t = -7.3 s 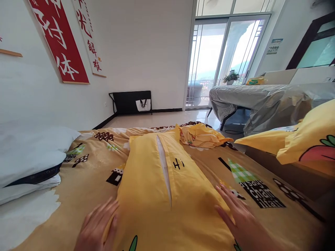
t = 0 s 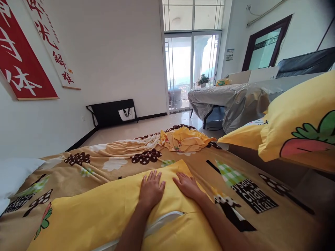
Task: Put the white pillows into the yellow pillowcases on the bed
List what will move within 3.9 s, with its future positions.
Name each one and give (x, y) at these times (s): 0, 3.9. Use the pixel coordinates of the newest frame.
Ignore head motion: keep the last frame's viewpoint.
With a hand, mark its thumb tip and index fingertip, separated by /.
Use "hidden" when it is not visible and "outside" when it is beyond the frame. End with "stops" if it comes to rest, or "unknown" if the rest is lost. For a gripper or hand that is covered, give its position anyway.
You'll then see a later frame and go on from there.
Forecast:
yellow pillowcase with carrot print: (120, 213) (124, 203)
white pillow: (154, 225) (136, 228)
left hand: (163, 180)/(161, 171) (175, 207)/(177, 194)
right hand: (175, 174)/(176, 175) (176, 189)/(170, 189)

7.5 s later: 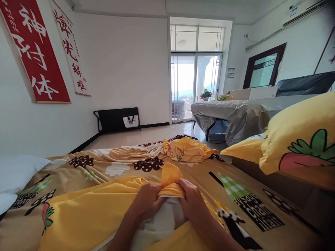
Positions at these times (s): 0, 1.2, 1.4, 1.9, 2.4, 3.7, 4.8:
yellow pillowcase with carrot print: (118, 211) (126, 209) (126, 210) (127, 210) stops
white pillow: (160, 223) (132, 236) (129, 237) (116, 245) stops
left hand: (168, 194)/(167, 200) (181, 220)/(189, 218) (174, 211)/(183, 195) (177, 202)/(179, 189) (177, 195)/(177, 184) (181, 203)/(186, 200) (183, 208)/(188, 194)
right hand: (181, 197)/(172, 188) (185, 192)/(181, 193) (184, 190)/(179, 188) (181, 188)/(176, 182) (186, 187)/(178, 182) (187, 187)/(179, 181) (185, 188)/(177, 183)

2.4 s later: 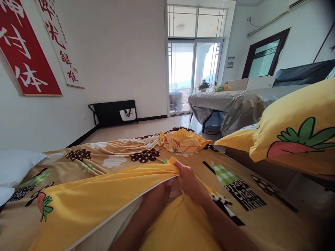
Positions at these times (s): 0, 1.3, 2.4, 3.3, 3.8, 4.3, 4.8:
left hand: (171, 183)/(171, 173) (174, 190)/(179, 187) (175, 194)/(181, 181) (172, 192)/(179, 182) (174, 194)/(181, 180) (174, 195)/(180, 181) (171, 195)/(178, 181)
right hand: (179, 175)/(171, 171) (180, 175)/(173, 170) (178, 176)/(171, 172) (179, 174)/(174, 174) (179, 176)/(175, 179) stops

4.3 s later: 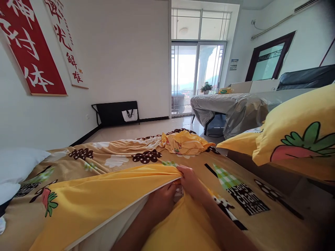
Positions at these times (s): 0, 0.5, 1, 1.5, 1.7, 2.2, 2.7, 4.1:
white pillow: (115, 227) (116, 226) (116, 228) (115, 227) (112, 229) (107, 235) (107, 234) (105, 238)
left hand: (176, 196)/(182, 182) (173, 196)/(180, 183) (175, 197)/(181, 183) (174, 198)/(178, 193) (175, 192)/(181, 188) (174, 186)/(177, 179) (174, 185)/(178, 178) (175, 186)/(179, 175)

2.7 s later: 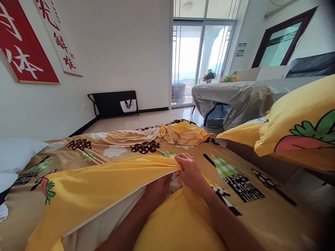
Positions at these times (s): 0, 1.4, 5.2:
white pillow: (105, 222) (103, 225) (120, 223)
left hand: (172, 175)/(176, 168) (173, 176)/(177, 165) (175, 181)/(169, 178)
right hand: (181, 168)/(176, 169) (179, 167)/(174, 165) (188, 148)/(185, 150)

